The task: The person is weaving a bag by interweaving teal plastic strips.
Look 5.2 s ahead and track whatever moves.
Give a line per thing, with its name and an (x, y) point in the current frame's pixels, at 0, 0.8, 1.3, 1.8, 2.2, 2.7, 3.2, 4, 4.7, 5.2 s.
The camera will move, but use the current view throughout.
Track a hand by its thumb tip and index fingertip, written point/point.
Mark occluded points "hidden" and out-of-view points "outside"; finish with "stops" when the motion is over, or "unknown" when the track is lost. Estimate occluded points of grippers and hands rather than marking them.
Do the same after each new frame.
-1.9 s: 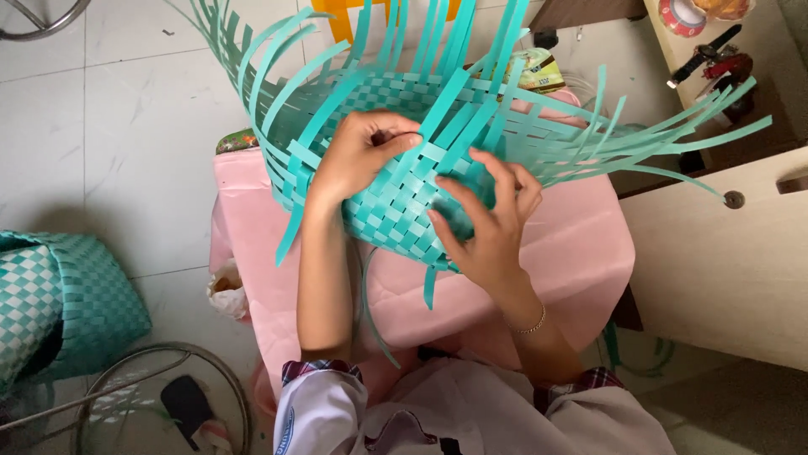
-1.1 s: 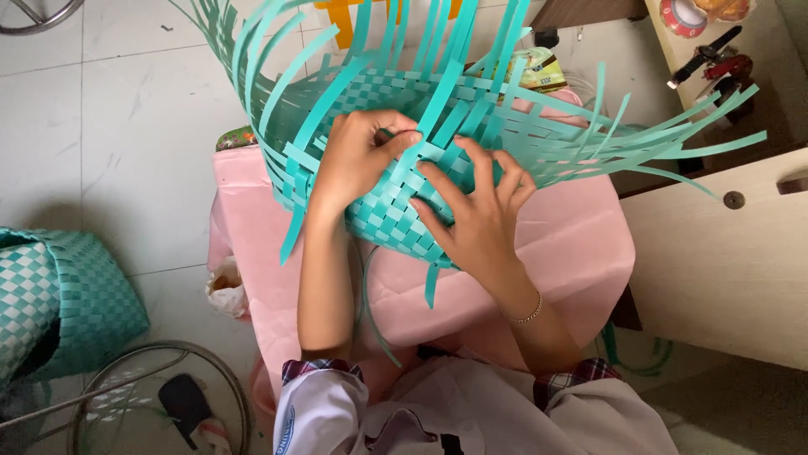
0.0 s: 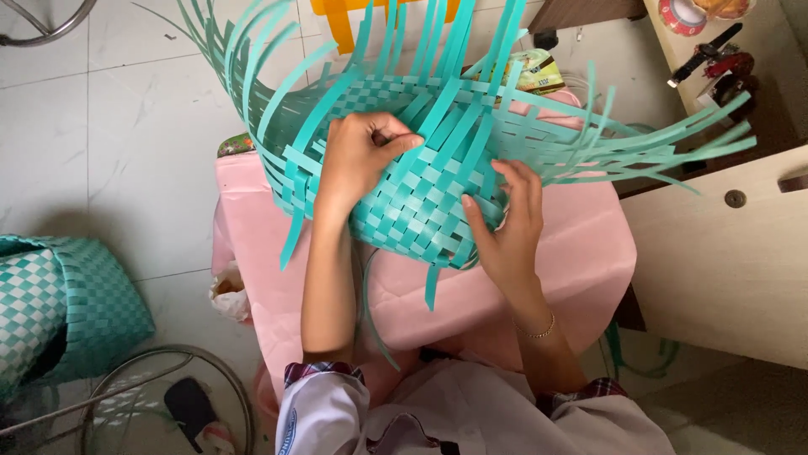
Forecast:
left hand: (418, 141)/(415, 139) (419, 143)/(413, 144) (411, 161)/(415, 141) (407, 161)/(417, 140) (410, 161)/(426, 144) (407, 163)/(415, 155) (406, 157)/(418, 151) (417, 153)/(418, 144) (417, 176)/(415, 151) (412, 174)/(408, 160)
right hand: (468, 194)/(495, 163) (470, 199)/(487, 176) (466, 196)/(482, 170) (414, 178)/(428, 140) (414, 181)/(428, 140) (411, 187)/(425, 150) (410, 186)/(427, 147) (422, 178)/(434, 152) (434, 173)/(434, 147) (534, 188)/(523, 175)

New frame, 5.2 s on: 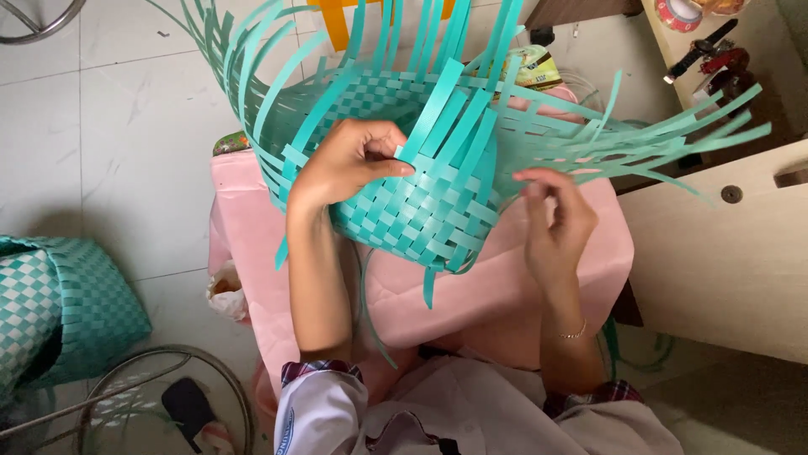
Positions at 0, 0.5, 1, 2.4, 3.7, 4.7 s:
left hand: (409, 172)/(404, 158) (403, 164)/(410, 152) (407, 163)/(418, 150) (412, 170)/(420, 155) (423, 173)/(430, 155) (423, 159)/(427, 148)
right hand: (531, 185)/(520, 171) (496, 172)/(494, 171) (489, 154)/(508, 150) (480, 143)/(487, 113) (473, 121)/(487, 75) (463, 114)/(481, 134)

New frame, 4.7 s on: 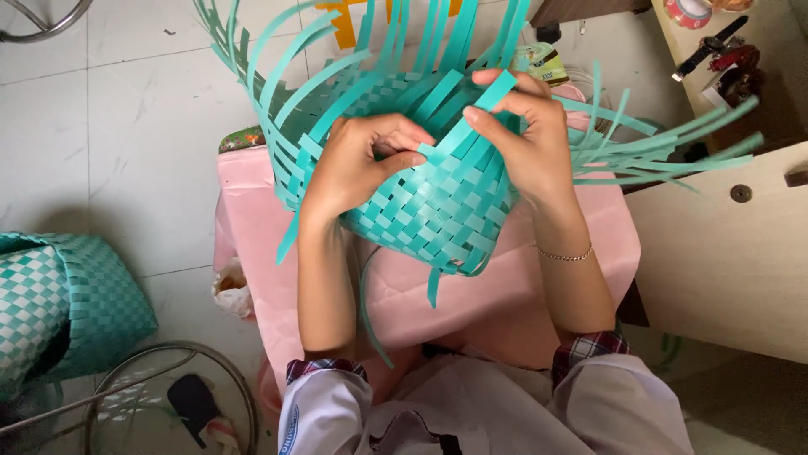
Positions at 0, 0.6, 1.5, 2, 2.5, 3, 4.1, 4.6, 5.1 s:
left hand: (428, 156)/(432, 145) (422, 155)/(428, 133) (418, 157)/(426, 132) (426, 162)/(432, 138) (428, 167)/(435, 142) (423, 159)/(426, 139) (384, 112)/(395, 105) (397, 123)/(401, 92) (393, 128)/(398, 89)
right hand: (468, 110)/(486, 130) (499, 134)/(518, 108) (525, 152)/(560, 115) (496, 146)/(494, 162) (506, 136)/(496, 157) (492, 144)/(493, 154) (507, 221)/(510, 203) (487, 153)/(477, 146) (569, 206)/(565, 204)

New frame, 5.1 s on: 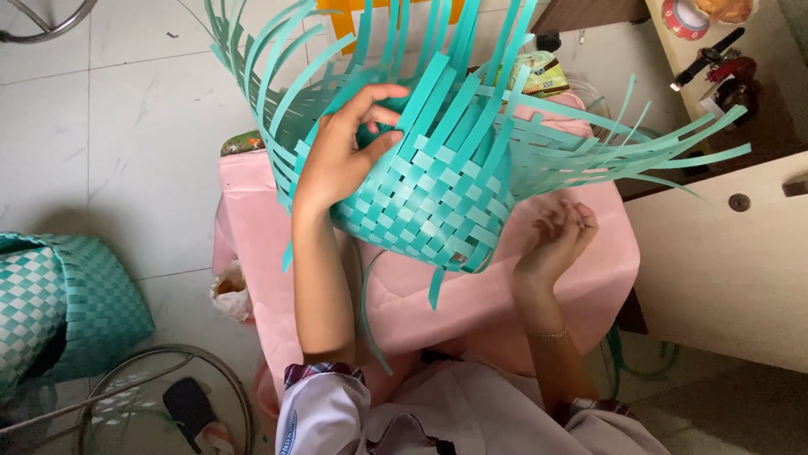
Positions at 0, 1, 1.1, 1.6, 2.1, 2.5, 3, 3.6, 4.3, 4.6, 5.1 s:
partly woven teal plastic bag: (409, 162) (381, 140) (383, 150) (391, 212) (396, 203) stops
left hand: (396, 133)/(403, 95) (236, 113)/(240, 92) (246, 128)/(244, 97) (237, 225)/(231, 196) (486, 231)/(480, 214) (479, 206)/(496, 184) (502, 217)/(506, 166) (509, 219)/(505, 169) (488, 197)/(494, 184) (489, 211)/(490, 149) (488, 216)/(492, 167)
right hand: (569, 212)/(566, 209) (509, 120)/(524, 84) (509, 128)/(521, 89) (501, 215)/(494, 188) (537, 197)/(548, 192) (524, 201)/(518, 195) (525, 202)/(530, 177) (517, 212)/(527, 169) (501, 210)/(536, 145) (505, 205)/(536, 145) (506, 203)/(519, 164)

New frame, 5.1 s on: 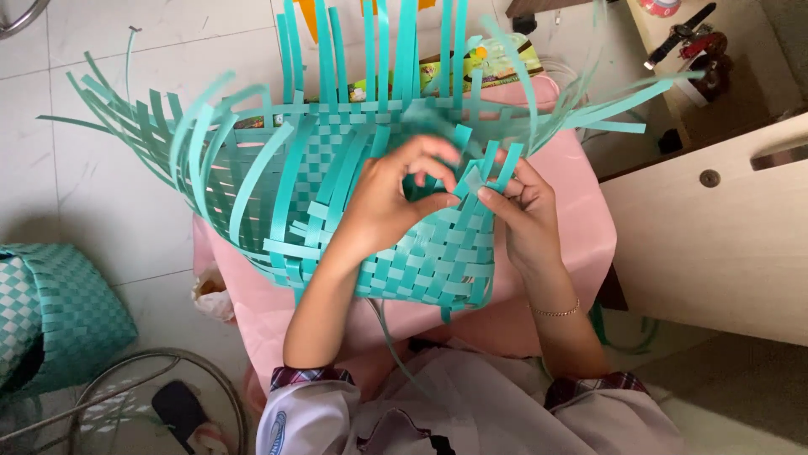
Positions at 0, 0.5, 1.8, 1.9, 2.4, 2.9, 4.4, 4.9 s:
partly woven teal plastic bag: (364, 196) (363, 197) (348, 199) (347, 200) (346, 200) (344, 201) (355, 197) (358, 196)
left hand: (458, 205)/(458, 156) (442, 178)/(450, 169) (412, 196)/(406, 121) (412, 198)/(404, 114) (417, 207)/(423, 201) (406, 199)/(421, 169) (428, 167)/(386, 97) (445, 186)/(420, 101)
right hand: (478, 192)/(490, 151) (475, 200)/(485, 170) (432, 199)/(459, 117) (433, 200)/(451, 132) (442, 191)/(451, 162) (441, 204)/(466, 145) (508, 148)/(506, 158) (480, 150)/(475, 154)

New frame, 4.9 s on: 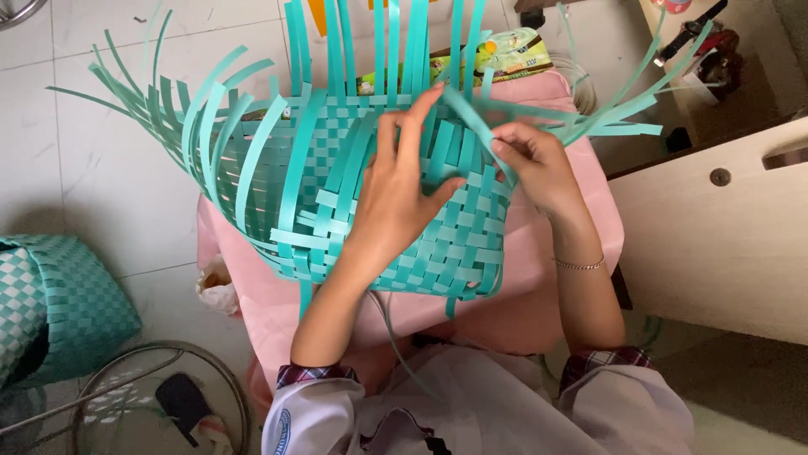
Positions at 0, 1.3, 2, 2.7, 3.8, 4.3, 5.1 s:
left hand: (459, 178)/(438, 90) (460, 182)/(454, 104) (455, 181)/(450, 100) (434, 153)/(403, 92) (425, 164)/(421, 103) (424, 164)/(421, 105) (490, 172)/(457, 123)
right hand: (493, 142)/(488, 146) (513, 159)/(521, 164) (523, 163)/(525, 171) (511, 160)/(509, 157) (508, 168)/(509, 159) (517, 183)/(523, 174) (506, 189)/(511, 181)

